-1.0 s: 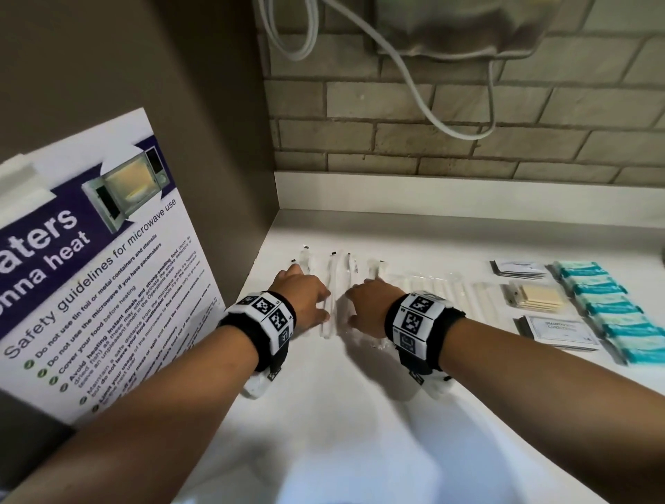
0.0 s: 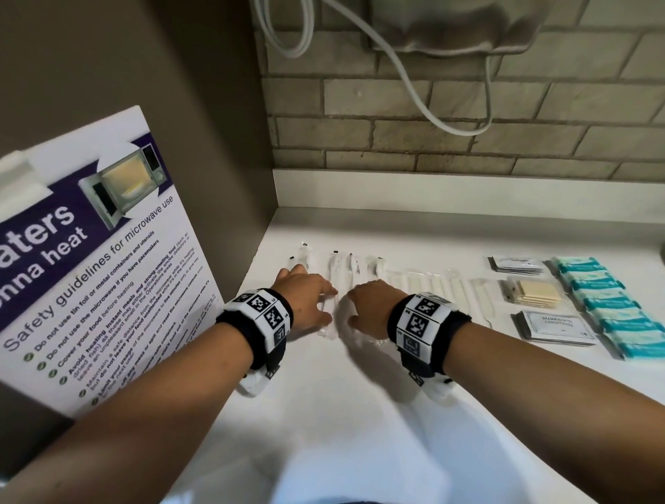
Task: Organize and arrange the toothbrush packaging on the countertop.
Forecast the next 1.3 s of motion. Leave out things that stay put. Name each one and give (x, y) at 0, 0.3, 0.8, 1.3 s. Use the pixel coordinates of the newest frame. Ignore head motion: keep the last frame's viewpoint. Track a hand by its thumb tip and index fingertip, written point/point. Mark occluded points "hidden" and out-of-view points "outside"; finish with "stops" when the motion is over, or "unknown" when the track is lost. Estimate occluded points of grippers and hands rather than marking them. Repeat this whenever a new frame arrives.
toothbrush in clear wrapper: (286, 281) (285, 299) (280, 288) (282, 288)
left hand: (332, 314)/(336, 287) (286, 287)/(296, 280) (281, 296)/(279, 286) (278, 295)/(281, 280)
right hand: (353, 313)/(353, 304) (327, 300)/(328, 288) (307, 312)/(315, 306) (311, 311)/(318, 310)

